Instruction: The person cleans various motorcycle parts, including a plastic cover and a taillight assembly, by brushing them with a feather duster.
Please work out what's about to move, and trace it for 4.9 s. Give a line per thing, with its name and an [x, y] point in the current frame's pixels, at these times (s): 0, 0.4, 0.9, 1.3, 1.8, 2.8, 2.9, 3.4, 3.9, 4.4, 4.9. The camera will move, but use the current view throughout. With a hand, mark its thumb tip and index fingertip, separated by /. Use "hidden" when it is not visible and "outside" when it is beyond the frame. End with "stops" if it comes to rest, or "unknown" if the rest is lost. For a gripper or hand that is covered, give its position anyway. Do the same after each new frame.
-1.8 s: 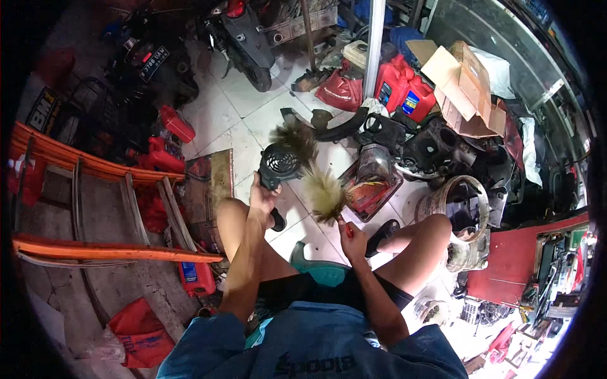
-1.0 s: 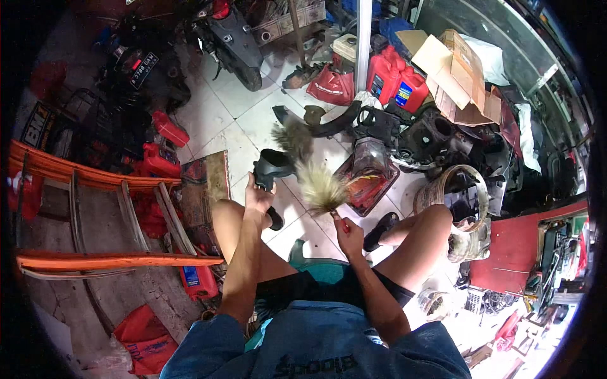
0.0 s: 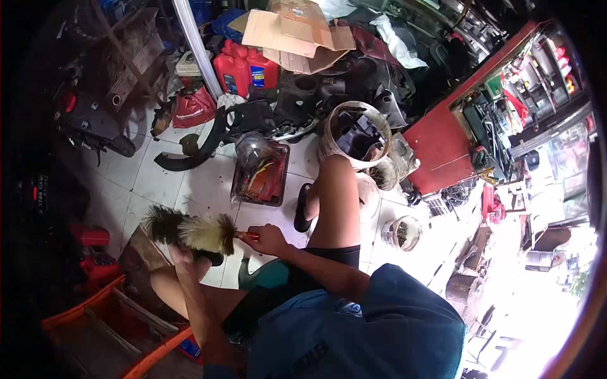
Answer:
feather duster: [199, 233] [217, 207] [210, 224] [244, 232] [239, 234] [228, 231] [229, 228] [230, 230] [230, 228] [223, 231] [217, 217]
round black plastic fan cover: [201, 252] [194, 221] [196, 233] [217, 231] [217, 232] [216, 219] [214, 219] [215, 218] [217, 217] [212, 216] [213, 222]
left hand: [170, 232]/[174, 228] [201, 233]/[198, 224] [208, 239]/[204, 234] [229, 238]/[227, 239] [233, 241]/[232, 237] [230, 241]/[226, 235] [229, 240]/[227, 235] [224, 243]/[226, 231] [225, 240]/[226, 230] [221, 241]/[222, 234] [219, 238]/[219, 229]
right hand: [243, 237]/[254, 238] [249, 228]/[259, 231] [249, 230]/[259, 230] [270, 227]/[285, 227] [266, 228]/[282, 229] [262, 229]/[273, 226] [262, 227]/[273, 223] [262, 230]/[273, 227] [263, 229]/[272, 226] [258, 229]/[268, 227] [256, 221]/[266, 219]

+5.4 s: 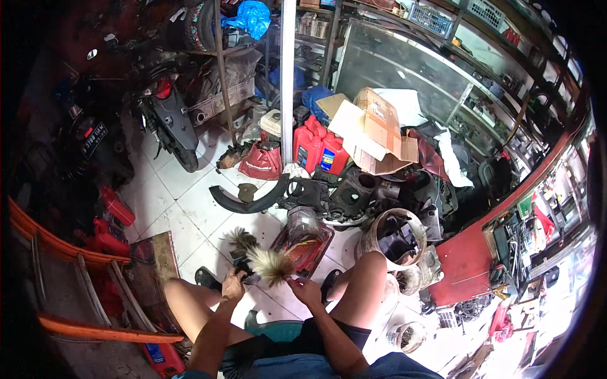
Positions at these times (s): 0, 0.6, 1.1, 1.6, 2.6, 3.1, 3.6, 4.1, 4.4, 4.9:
feather duster: [264, 261] [264, 255] [265, 257] [259, 245] [320, 201] [376, 198] [383, 203] [386, 205] stops
round black plastic fan cover: [246, 263] [241, 257] [243, 256] [228, 246] [258, 262] [287, 250] [337, 206] stops
left hand: [242, 283]/[245, 273] [235, 278]/[237, 269] [238, 270]/[236, 263] [227, 257]/[230, 253] [255, 273]/[250, 268] [280, 256]/[277, 256] [330, 207]/[330, 208] [320, 226]/[319, 227] [295, 275]/[292, 276] [292, 267]/[295, 266]
right hand: [287, 281]/[295, 284] [288, 277]/[295, 283] [289, 279]/[294, 288] [289, 276]/[293, 283] [345, 245]/[344, 257] [386, 234]/[376, 244] [388, 234]/[381, 240] stops

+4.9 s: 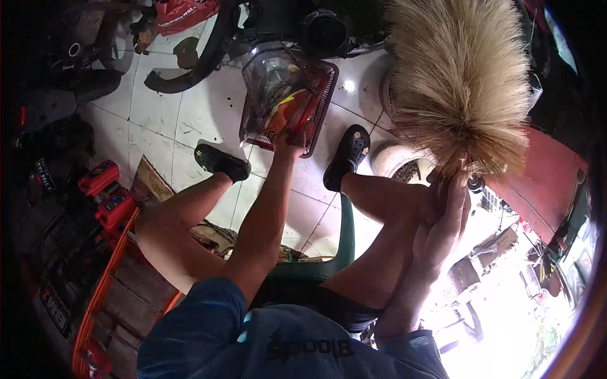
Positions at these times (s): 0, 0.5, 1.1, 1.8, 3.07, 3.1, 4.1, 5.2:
feather duster: [457, 74] [457, 73] [460, 78] [450, 55] [182, 117] [184, 133] [171, 179] [165, 166]
long flat red parts package: [303, 116] [305, 117] [300, 133] [291, 134] [88, 217] [89, 218] [86, 215] [84, 207]
left hand: [289, 129]/[292, 124] [289, 137]/[288, 134] [294, 162]/[290, 153] [262, 142]/[267, 136] [107, 214]/[106, 194] [107, 214]/[106, 195] [112, 211]/[110, 201] [108, 207]/[106, 191]
right hand: [464, 176]/[441, 162] [466, 173]/[439, 169] [459, 179]/[431, 182] [455, 158]/[425, 160] [273, 212]/[284, 194] [269, 216]/[281, 199] [243, 220]/[261, 218] [244, 218]/[263, 214]

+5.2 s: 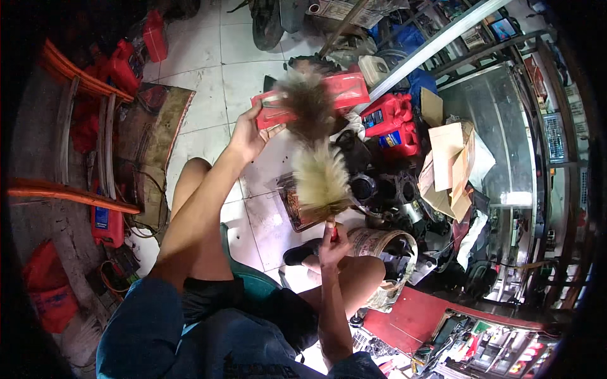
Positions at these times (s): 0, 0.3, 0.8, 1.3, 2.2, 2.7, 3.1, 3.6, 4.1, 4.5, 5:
feather duster: [318, 159] [318, 161] [393, 181] [423, 207] [449, 280] [440, 283] [447, 283] [397, 286] [399, 316] [396, 332] [366, 305]
long flat red parts package: [311, 99] [309, 98] [318, 110] [339, 119] [416, 190] [450, 228] [451, 234] [416, 275] [415, 305] [405, 292] [391, 296]
left hand: [261, 100]/[277, 100] [258, 101]/[274, 101] [269, 114]/[281, 113] [296, 123]/[305, 119] [425, 159]/[420, 161] [421, 196]/[423, 209] [420, 211]/[424, 220] [403, 246]/[408, 257] [407, 272]/[409, 278] [403, 269]/[404, 278] [391, 260]/[391, 271]
right hand: [338, 223]/[333, 231] [336, 223]/[333, 230] [364, 229]/[350, 231] [388, 243]/[371, 243] [401, 303]/[391, 298] [388, 310]/[380, 300] [392, 314]/[379, 308] [352, 317]/[341, 313] [355, 343]/[342, 340] [356, 350]/[347, 348] [328, 324]/[325, 323]

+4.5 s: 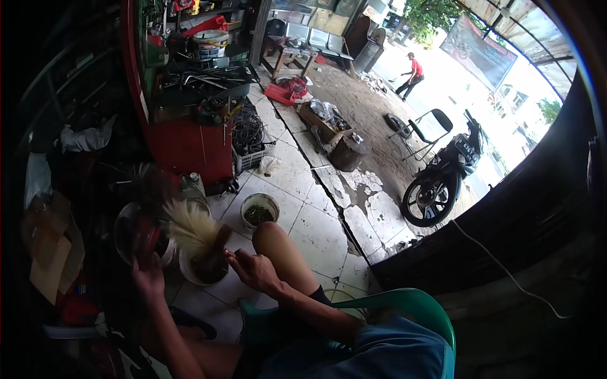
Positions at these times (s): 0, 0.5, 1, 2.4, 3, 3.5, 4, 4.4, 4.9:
feather duster: [185, 223] [186, 280] [177, 282] [173, 285] [174, 282] [173, 283] [164, 284] [170, 279] [178, 251]
long flat red parts package: [152, 223] [169, 223] [157, 227] [158, 232] [155, 223] [143, 233] [127, 238] [133, 242] [136, 260]
left hand: [135, 255]/[141, 242] [141, 268]/[148, 253] [138, 275]/[147, 259] [138, 282]/[146, 268] [136, 280]/[144, 267] [131, 280]/[137, 267] [122, 278]/[126, 270] [116, 278]/[118, 269] [122, 282]/[126, 275]
right hand: [234, 260]/[240, 261] [231, 306]/[234, 301] [319, 306]/[320, 296] unknown

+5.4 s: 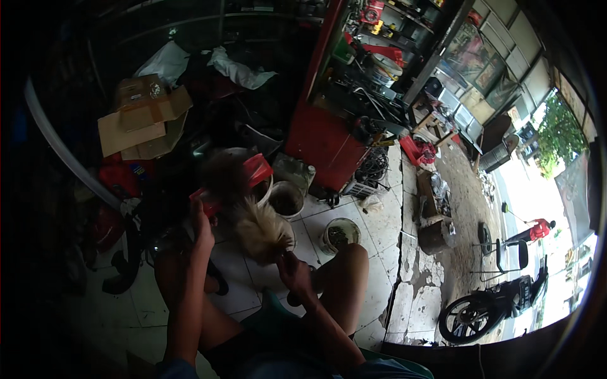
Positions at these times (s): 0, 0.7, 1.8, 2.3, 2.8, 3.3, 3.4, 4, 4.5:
feather duster: [251, 216] [261, 216] [284, 204] [279, 209] [291, 207] [261, 223] [277, 213] [269, 215] [274, 216]
long flat red parts package: [232, 184] [232, 184] [240, 180] [238, 180] [237, 180] [241, 173] [237, 178] stops

